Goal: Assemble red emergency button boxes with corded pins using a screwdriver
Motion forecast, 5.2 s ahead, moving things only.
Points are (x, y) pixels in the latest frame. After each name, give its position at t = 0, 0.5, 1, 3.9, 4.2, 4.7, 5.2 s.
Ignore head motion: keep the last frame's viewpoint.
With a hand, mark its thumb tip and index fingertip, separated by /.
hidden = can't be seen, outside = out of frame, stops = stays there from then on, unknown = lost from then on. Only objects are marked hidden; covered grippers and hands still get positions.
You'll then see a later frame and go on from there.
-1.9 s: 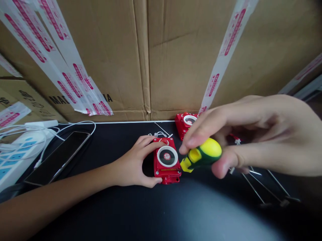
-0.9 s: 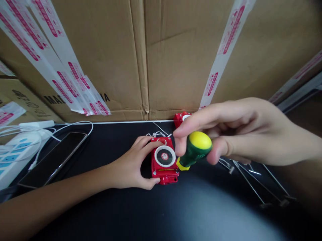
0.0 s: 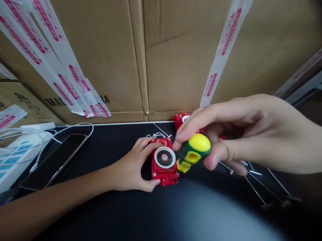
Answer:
green and yellow screwdriver: (192, 153) (195, 154) (195, 148) (194, 148) (200, 147) (195, 142) (196, 138)
right hand: (198, 164)/(178, 143) (183, 177)/(187, 148) (199, 167)/(181, 157) (193, 169)/(175, 152) (200, 170)/(190, 155) (192, 169)/(181, 157) (185, 173)/(178, 135)

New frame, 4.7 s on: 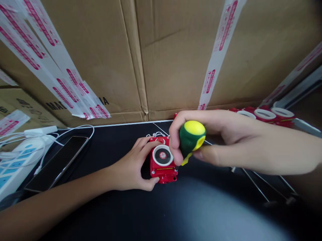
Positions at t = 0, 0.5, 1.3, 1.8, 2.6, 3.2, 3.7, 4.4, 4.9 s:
green and yellow screwdriver: (190, 141) (191, 137) (189, 150) (193, 148) (198, 145) (197, 143) (205, 130) (183, 161) (182, 161)
right hand: (188, 167)/(176, 156) (181, 171)/(173, 134) (177, 175)/(176, 158) unknown

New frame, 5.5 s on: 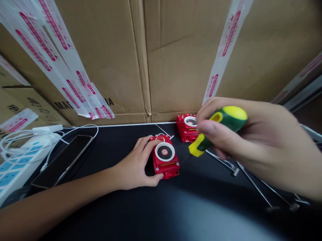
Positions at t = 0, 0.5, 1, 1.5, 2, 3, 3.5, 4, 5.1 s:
green and yellow screwdriver: (215, 129) (197, 134) (200, 133) (200, 133) (195, 140) (186, 146) (189, 132) (202, 118) (196, 107)
red emergency button box: (165, 157) (165, 157) (165, 157) (165, 157) (165, 157) (164, 157) (165, 157) (160, 156) (159, 159)
small silver screw: (178, 164) (178, 164) (178, 164) (178, 164) (178, 164) (178, 164) (178, 164) (182, 153) (177, 140)
left hand: (160, 175)/(164, 142) (161, 176)/(163, 141) (160, 176)/(164, 141) (161, 176)/(164, 141) (160, 176)/(164, 143) (160, 176)/(166, 145) (160, 176)/(164, 143) (154, 172)/(160, 142) (176, 142)/(174, 143)
right hand: (188, 129)/(202, 137) (174, 133)/(188, 137) (178, 131)/(191, 138) (177, 134)/(190, 136) (183, 162)/(180, 147) (174, 173)/(173, 162) (182, 158)/(172, 144) (185, 139)/(180, 127) (181, 116)/(183, 112)

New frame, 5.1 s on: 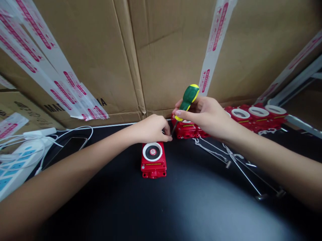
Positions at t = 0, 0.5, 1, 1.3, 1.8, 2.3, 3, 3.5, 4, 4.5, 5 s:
green and yellow screwdriver: (186, 103) (204, 91) (195, 103) (183, 127) (157, 132) (156, 133) (155, 141) (156, 140) (156, 139) (153, 139) (150, 142)
red emergency button box: (153, 157) (153, 157) (153, 156) (151, 166) (145, 154) (144, 153) (144, 154) (144, 154) (148, 157) stops
small silver screw: (171, 137) (172, 140) (171, 151) (171, 151) hidden hidden hidden hidden hidden hidden hidden
left hand: (169, 139)/(168, 140) (168, 140)/(168, 142) (153, 149)/(157, 136) (142, 184)/(146, 145) (143, 169)/(137, 142) (144, 167)/(138, 144) (143, 168)/(137, 144) (144, 167)/(138, 144) (144, 177)/(141, 145) stops
right hand: (172, 114)/(175, 109) (191, 96)/(192, 90) (179, 113)/(190, 118) (163, 135)/(175, 143) (140, 140)/(152, 125) (144, 141)/(152, 128) (148, 158)/(143, 135) unknown

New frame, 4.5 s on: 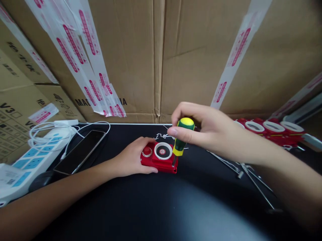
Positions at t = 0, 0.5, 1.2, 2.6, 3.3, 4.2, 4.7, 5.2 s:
green and yellow screwdriver: (183, 136) (182, 137) (183, 141) (184, 143) (179, 139) (184, 137) (189, 136) (190, 148)
right hand: (166, 139)/(175, 134) (171, 141)/(180, 130) (175, 161)/(178, 141) (180, 158)/(168, 140) (176, 155)/(176, 138) (174, 156)/(179, 140) (176, 160)/(179, 145) (172, 171)/(177, 158)

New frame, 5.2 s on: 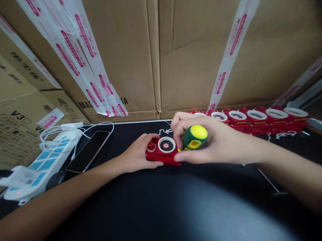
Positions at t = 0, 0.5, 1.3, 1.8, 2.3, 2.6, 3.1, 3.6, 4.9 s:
green and yellow screwdriver: (193, 139) (194, 134) (192, 130) (193, 128) (191, 127) (201, 131) (196, 127) (195, 128) (197, 126)
right hand: (177, 161)/(181, 149) (180, 154)/(181, 140) (185, 153)/(179, 138) (179, 151)/(180, 144) (191, 148)/(182, 139) (189, 159)/(182, 141) (185, 153)/(181, 141) (194, 148)/(184, 139) (183, 138)/(188, 135)

